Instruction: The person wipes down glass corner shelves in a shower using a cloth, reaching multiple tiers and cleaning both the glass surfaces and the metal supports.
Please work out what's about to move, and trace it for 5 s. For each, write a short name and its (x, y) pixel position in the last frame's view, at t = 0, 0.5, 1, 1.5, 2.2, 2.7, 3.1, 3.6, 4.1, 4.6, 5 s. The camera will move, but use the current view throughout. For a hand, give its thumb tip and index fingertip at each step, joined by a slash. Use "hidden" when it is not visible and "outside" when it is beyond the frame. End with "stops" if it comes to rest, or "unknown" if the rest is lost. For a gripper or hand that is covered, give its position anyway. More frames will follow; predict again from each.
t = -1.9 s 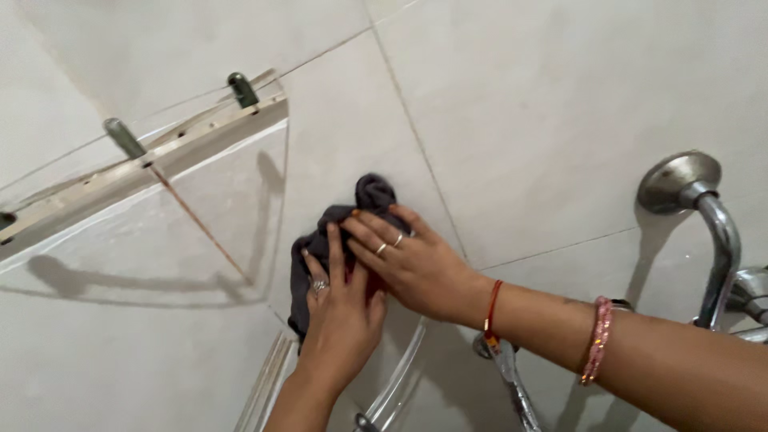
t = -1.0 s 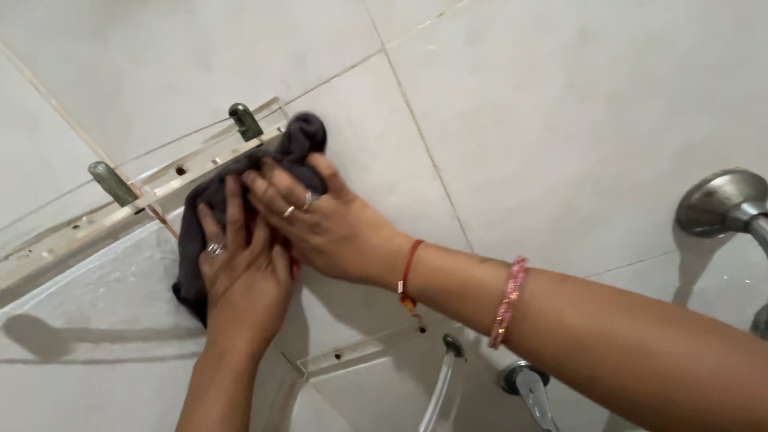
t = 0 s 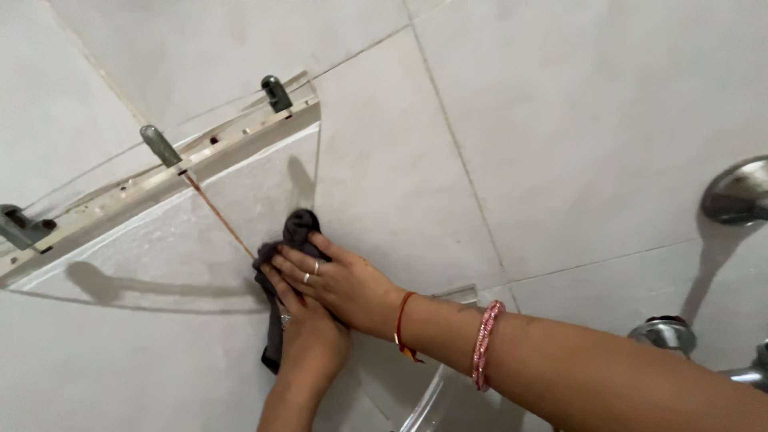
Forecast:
dark grey and pink cloth: (283, 276) (339, 168) (335, 229) (305, 301) (338, 344) (355, 344) (379, 366) (359, 354) (347, 352) (348, 427) (337, 365)
left hand: (342, 311)/(298, 257) (379, 203)/(362, 144) (333, 274)/(352, 242) (303, 313)/(302, 294) (338, 351)/(335, 332) (364, 356)/(356, 356) (400, 338)/(408, 325) (357, 363)/(359, 335) (345, 368)/(345, 355) (358, 401)/(368, 412) (342, 352)/(333, 350)
right hand: (321, 300)/(277, 272) (371, 196)/(354, 134) (399, 267)/(367, 224) (329, 312)/(310, 293) (356, 368)/(354, 344) (372, 365)/(390, 352) (411, 362)/(413, 358) (352, 385)/(355, 367) (371, 375)/(379, 369) (368, 413)/(371, 394) (362, 366)/(371, 369)

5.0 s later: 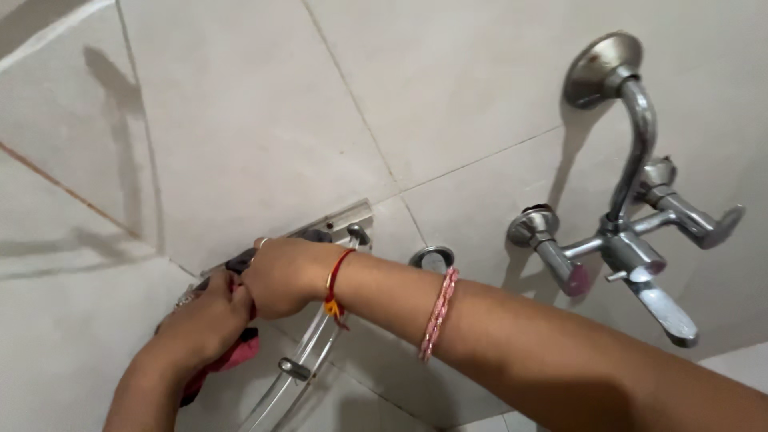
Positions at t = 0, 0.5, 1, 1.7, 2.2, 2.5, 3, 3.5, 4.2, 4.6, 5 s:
dark grey and pink cloth: (240, 306) (231, 310) (227, 400) (233, 318) (258, 299) (260, 333) (221, 398) (221, 392) (195, 400) (193, 402) (188, 403)
left hand: (244, 292)/(237, 293) (234, 292)/(210, 286) (208, 405)/(203, 419) (226, 314)/(225, 310) (261, 293)/(257, 270) (287, 301)/(300, 285) (213, 405)/(242, 393) (169, 407)/(190, 379) (254, 393)/(279, 388) (267, 371)/(278, 369) (265, 383)/(275, 364)
right hand: (267, 302)/(279, 303) (250, 301)/(252, 293) (240, 387)/(236, 392) (240, 323)/(228, 295) (280, 301)/(275, 289) (297, 306)/(317, 286) (250, 403)/(255, 382) (179, 366)/(199, 361) (274, 348)/(269, 344) (301, 426)/(282, 415) (303, 416)/(293, 395)

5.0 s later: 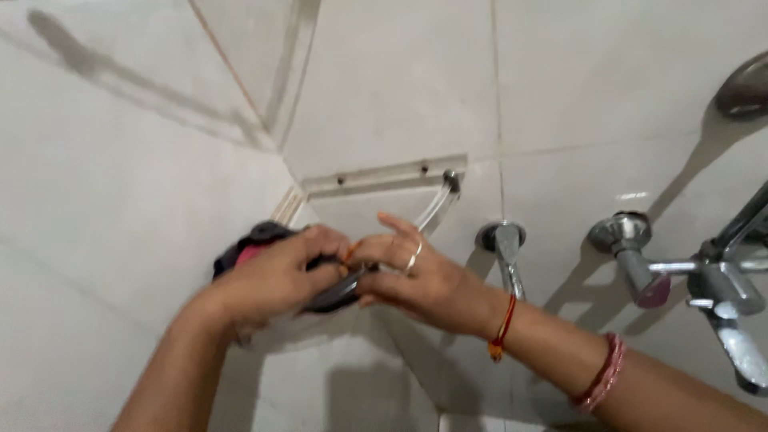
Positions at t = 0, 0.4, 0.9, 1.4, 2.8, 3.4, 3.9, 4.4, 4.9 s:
dark grey and pink cloth: (282, 266) (298, 268) (298, 289) (312, 282) (290, 291) (309, 271) (277, 283) (283, 249) (280, 243)
left hand: (341, 274)/(349, 264) (358, 272)/(349, 271) (328, 289)/(328, 290) (330, 279)/(335, 272) (287, 304)/(294, 306) (348, 262)/(354, 262) (277, 284)/(280, 290) (236, 289)/(270, 286) (225, 323)/(247, 318)
right hand: (366, 308)/(364, 288) (367, 299)/(367, 284) (343, 341)/(350, 332) (378, 335)/(367, 329) (315, 395)/(294, 383) (400, 322)/(378, 312) (386, 295)/(363, 292) (344, 287)/(279, 313) (316, 288)/(265, 317)

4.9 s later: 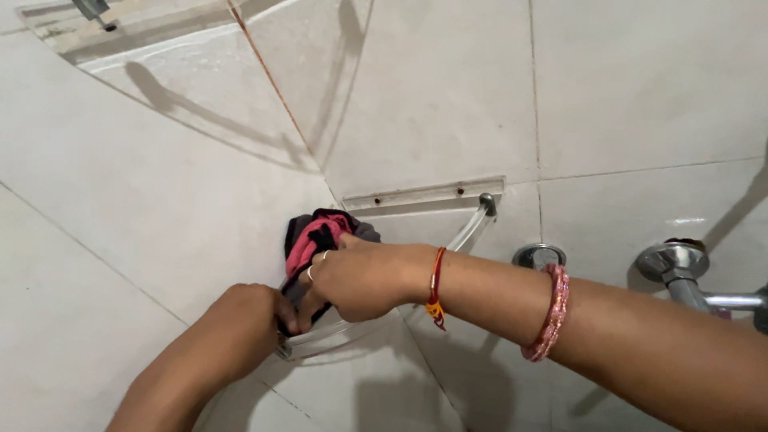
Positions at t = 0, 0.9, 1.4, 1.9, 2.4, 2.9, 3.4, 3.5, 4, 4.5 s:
dark grey and pink cloth: (322, 258) (340, 222) (342, 267) (350, 223) (351, 268) (365, 226) (363, 263) (352, 268) (368, 222) (428, 209)
left hand: (270, 331)/(289, 327) (315, 271)/(316, 273) (285, 309)/(285, 306) (336, 263)/(327, 242) (308, 320)/(306, 324) (346, 249)/(352, 232) (316, 309)/(312, 302) (306, 316)/(302, 313) (358, 252)/(346, 217) (429, 237)/(430, 207)
right hand: (354, 303)/(306, 328) (337, 265)/(322, 251) (349, 298)/(321, 279) (351, 255)/(340, 214) (358, 290)/(363, 281) (367, 248)/(372, 234) (358, 296)/(382, 273) (343, 296)/(359, 277) (365, 249)/(363, 218) (428, 238)/(448, 231)

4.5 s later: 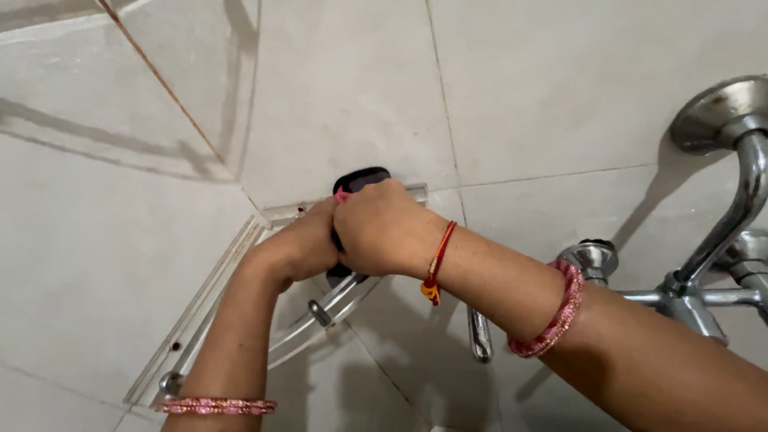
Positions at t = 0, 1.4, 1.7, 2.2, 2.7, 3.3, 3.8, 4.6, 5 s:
dark grey and pink cloth: (350, 222) outside (114, 300) outside (60, 58) (193, 188) (268, 254) (235, 318) (268, 268)
left hand: (351, 252)/(355, 219) (8, 277)/outside (147, 342)/(91, 277) (16, 202)/outside (112, 109)/(57, 25) (210, 217)/(187, 158) (268, 267)/(257, 242) (213, 326)/(200, 313) (252, 258)/(248, 244)
right hand: (349, 254)/(372, 245) (87, 310)/(19, 209) (188, 359)/(133, 292) (91, 200)/outside (119, 123)/(54, 29) (227, 226)/(194, 173) (281, 262)/(265, 249) (244, 312)/(220, 311) (275, 265)/(256, 250)

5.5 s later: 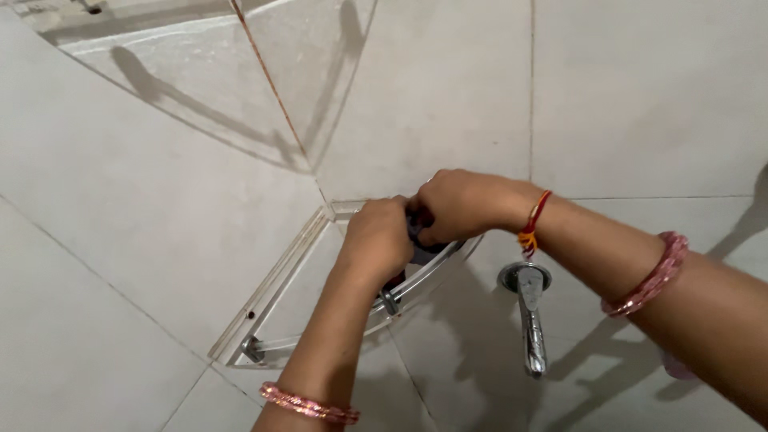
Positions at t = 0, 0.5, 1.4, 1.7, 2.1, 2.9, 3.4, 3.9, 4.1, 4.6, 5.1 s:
dark grey and pink cloth: (414, 240) (335, 295) (342, 246) (351, 242) (346, 280) (329, 249) (398, 241) (351, 278) (327, 299) (318, 37) (345, 143)
left hand: (398, 237)/(410, 216) (330, 302)/(319, 283) (329, 246)/(333, 234) (370, 255)/(349, 224) (350, 296)/(342, 295) (324, 250)/(315, 231) (387, 239)/(383, 232) (349, 289)/(349, 270) (310, 309)/(307, 293) (299, 105)/(270, 65) (354, 190)/(309, 156)
right hand: (425, 238)/(426, 225) (359, 295)/(359, 284) (335, 247)/(321, 225) (365, 253)/(353, 224) (364, 294)/(373, 283) (334, 241)/(320, 212) (411, 231)/(416, 217) (372, 276)/(367, 240) (355, 277)/(350, 258) (316, 87)/(290, 48) (364, 182)/(322, 143)

